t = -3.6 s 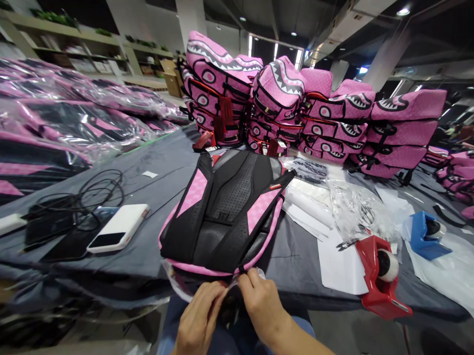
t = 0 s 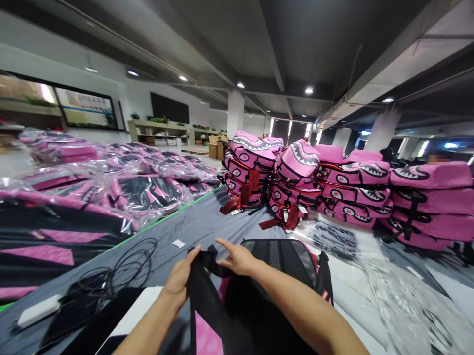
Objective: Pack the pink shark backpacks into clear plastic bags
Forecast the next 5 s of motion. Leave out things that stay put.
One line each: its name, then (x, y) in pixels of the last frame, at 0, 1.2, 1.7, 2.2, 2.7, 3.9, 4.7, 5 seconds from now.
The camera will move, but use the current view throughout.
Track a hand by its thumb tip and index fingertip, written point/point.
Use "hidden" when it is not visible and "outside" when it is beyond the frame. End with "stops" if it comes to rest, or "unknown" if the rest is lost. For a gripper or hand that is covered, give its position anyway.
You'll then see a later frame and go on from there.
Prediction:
pink and black shark backpack: (256, 301) (268, 286) (270, 295) (279, 314) (273, 296) (262, 333) (255, 310) (256, 307)
right hand: (217, 264)/(214, 253) (311, 252)/(312, 249) (332, 291)/(336, 289) (341, 257)/(340, 250) (286, 255)/(288, 237) (270, 274)/(279, 262) (285, 260)/(286, 252) (264, 252)/(259, 249)

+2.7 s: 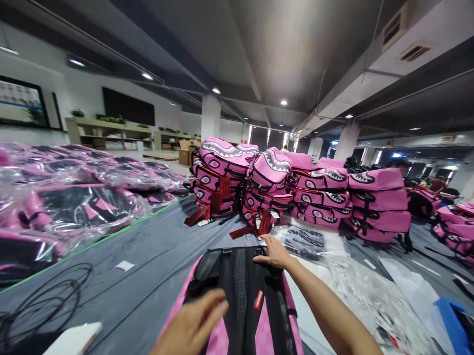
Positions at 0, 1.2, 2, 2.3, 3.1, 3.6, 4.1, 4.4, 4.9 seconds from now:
pink and black shark backpack: (237, 306) (225, 349) (219, 325) (220, 322) (219, 320) (217, 314) (216, 330) (208, 352) outside
left hand: (217, 312)/(223, 302) (226, 279)/(217, 272) (235, 305)/(229, 278) (236, 303)/(230, 280) (241, 305)/(233, 279) (239, 303)/(232, 282) (232, 290)/(227, 272) (228, 279)/(223, 266) outside
right hand: (253, 260)/(256, 242) (238, 283)/(248, 268) (256, 266)/(257, 257) (232, 260)/(227, 258) (217, 271)/(216, 268) (205, 267)/(202, 257) (203, 291)/(201, 266) outside/(212, 333) (232, 308)/(226, 300)

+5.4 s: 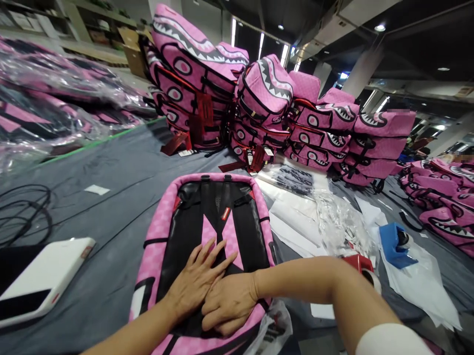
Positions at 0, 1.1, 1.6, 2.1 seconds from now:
pink and black shark backpack: (207, 256) (213, 248) (216, 223) (217, 225)
left hand: (218, 267)/(233, 253) (242, 245)/(243, 222) (237, 238)/(241, 220) (238, 237)/(241, 219)
right hand: (216, 337)/(215, 330) (236, 239)/(233, 221) (277, 194)/(279, 194) (291, 176)/(294, 177)

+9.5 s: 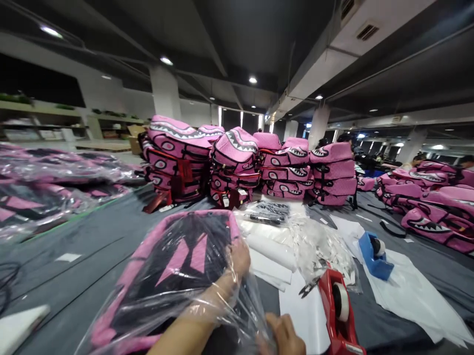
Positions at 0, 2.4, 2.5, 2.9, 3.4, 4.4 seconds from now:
pink and black shark backpack: (178, 274) (167, 287) stops
clear plastic bag: (185, 291) (164, 327) (162, 327) (164, 318) (171, 313) (175, 303)

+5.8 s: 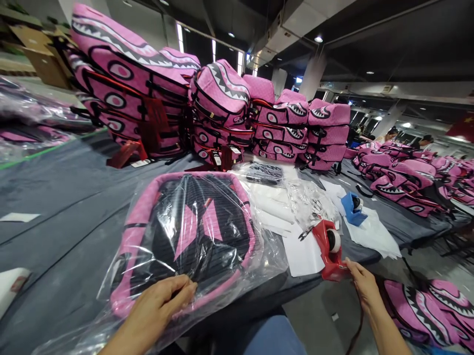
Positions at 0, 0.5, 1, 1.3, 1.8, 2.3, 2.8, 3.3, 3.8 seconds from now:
strip of clear tape: hidden (347, 272) (241, 276) (224, 259) (223, 279) hidden hidden hidden hidden
left hand: (200, 280)/(180, 305) (200, 282)/(186, 306) (201, 277)/(184, 302) (199, 278)/(183, 302) (195, 304)/(184, 314) (132, 307)/(128, 315) (136, 297)/(120, 325) (137, 296)/(123, 325) (136, 298)/(125, 323)
right hand: (345, 260)/(342, 264) (351, 272)/(352, 281) (238, 286)/(250, 285) (225, 270)/(228, 258) (218, 305)/(226, 276) (219, 303)/(229, 275) (342, 254)/(345, 257) (347, 255)/(346, 263) unknown

